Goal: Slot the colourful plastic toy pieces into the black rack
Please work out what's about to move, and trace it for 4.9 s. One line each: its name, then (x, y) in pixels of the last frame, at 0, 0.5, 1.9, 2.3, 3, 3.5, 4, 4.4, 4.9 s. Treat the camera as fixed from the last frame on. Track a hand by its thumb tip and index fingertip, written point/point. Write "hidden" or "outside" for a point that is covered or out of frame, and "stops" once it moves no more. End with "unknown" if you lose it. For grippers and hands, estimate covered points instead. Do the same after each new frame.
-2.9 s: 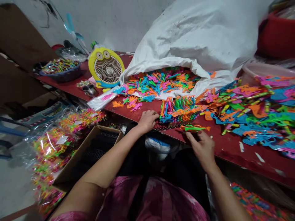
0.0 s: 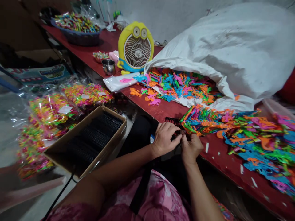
black plastic rack: (185, 127) (189, 126) (193, 126) (193, 126) (191, 124) (200, 127) (197, 125) (197, 124) (194, 123)
green and orange toy pieces: (190, 128) (187, 126) (181, 115) (181, 114) hidden hidden hidden hidden hidden
left hand: (181, 135)/(180, 130) (187, 132)/(182, 132) (183, 125)/(181, 126) (183, 124)/(180, 127) (180, 123)/(177, 124) (193, 121)/(193, 110) (199, 114)/(196, 112) (203, 113)/(197, 112) (197, 114)/(200, 109)
right hand: (183, 132)/(185, 138) (190, 137)/(189, 133) (205, 136)/(204, 132) (205, 136)/(203, 133) (205, 136)/(203, 134) (206, 137)/(204, 136) (205, 136)/(204, 137) (205, 135)/(205, 138) (204, 135)/(201, 133)

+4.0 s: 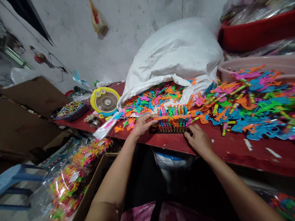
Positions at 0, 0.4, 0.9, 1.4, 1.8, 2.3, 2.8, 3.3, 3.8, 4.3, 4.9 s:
black plastic rack: (169, 128) (168, 127) (167, 128) (167, 128) (168, 128) (168, 131) (174, 138) (170, 132) (171, 134) (174, 133) (172, 131)
orange toy pieces: hidden hidden hidden hidden hidden hidden hidden hidden hidden (228, 125) (204, 134)
left hand: (158, 121)/(157, 121) (159, 119)/(159, 119) (157, 122)/(159, 116) (158, 120)/(159, 120) (149, 123)/(148, 114) (162, 146)/(159, 136) (164, 140)/(164, 135) (172, 145)/(171, 139) (159, 135)/(155, 130) (167, 127)/(163, 117) (173, 127)/(167, 119)
right hand: (187, 132)/(187, 134) (187, 131)/(188, 134) (186, 131)/(185, 130) (186, 132)/(184, 129) (187, 134)/(189, 128) (180, 134)/(189, 120) unknown

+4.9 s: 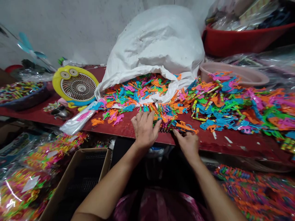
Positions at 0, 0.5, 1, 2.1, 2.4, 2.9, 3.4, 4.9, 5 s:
black plastic rack: (159, 125) (160, 126) (153, 124) (162, 127) (160, 126) (152, 123) (149, 126) (154, 122) (155, 122)
orange toy pieces: (185, 127) (178, 122) hidden hidden hidden hidden hidden hidden hidden
blue and orange toy pieces: hidden hidden hidden (208, 125) (203, 126) (190, 134) (182, 124) (140, 129) (138, 129)
left hand: (161, 120)/(155, 112) (160, 121)/(156, 114) (183, 124)/(180, 119) (180, 143)/(183, 136) (185, 149)/(184, 133) (157, 134)/(154, 141) (147, 134)/(142, 124) (144, 134)/(144, 136) (143, 133)/(143, 135)
right hand: (174, 129)/(179, 138) (172, 129)/(174, 128) (172, 130)/(171, 129) (209, 127)/(207, 124) (208, 123)/(206, 121) (197, 126)/(189, 123) (188, 126)/(186, 127) (150, 136)/(146, 132) (159, 130)/(156, 127)

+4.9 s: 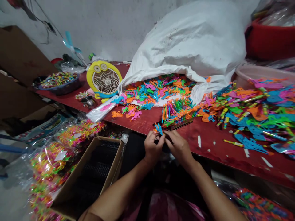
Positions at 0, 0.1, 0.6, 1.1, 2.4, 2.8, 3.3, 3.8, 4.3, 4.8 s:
blue and orange toy pieces: (159, 129) (156, 128) (161, 126) (163, 125) (157, 126) (159, 125) (158, 121) hidden hidden hidden
left hand: (162, 135)/(162, 137) (161, 133)/(160, 135) (166, 131)/(164, 133) (166, 132)/(165, 132) (162, 130)/(160, 131) (163, 131)/(162, 132) (162, 128)/(160, 127) (162, 125)/(159, 124) (161, 123)/(158, 124) (162, 123)/(161, 125)
right hand: (168, 137)/(164, 133) (179, 134)/(176, 130) (193, 123)/(194, 116) (191, 123)/(189, 118) (191, 123)/(189, 119) stops

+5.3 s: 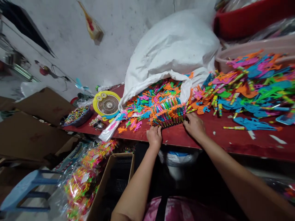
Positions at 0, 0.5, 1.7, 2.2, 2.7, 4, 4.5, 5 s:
black plastic rack: (169, 120) (175, 124) hidden hidden (183, 125) (189, 122) (188, 124) (181, 127)
blue toy pieces: hidden hidden hidden hidden hidden (237, 124) (241, 123) (227, 124)
left hand: (160, 127)/(160, 130) (173, 134)/(172, 133) unknown
right hand: (186, 120)/(183, 117) (187, 122)/(189, 111) unknown

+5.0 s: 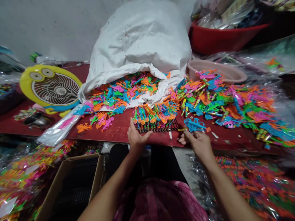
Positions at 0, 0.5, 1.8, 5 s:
black plastic rack: (157, 126) (156, 127) (153, 122) (139, 123)
blue toy pieces: (194, 126) (181, 122) hidden hidden
left hand: (151, 131)/(133, 117) (151, 131)/(134, 120) (178, 118)/(176, 119) (144, 130)/(135, 119)
right hand: (183, 130)/(183, 134) (174, 127)/(174, 129) (170, 128)/(170, 131) (166, 130)/(167, 127)

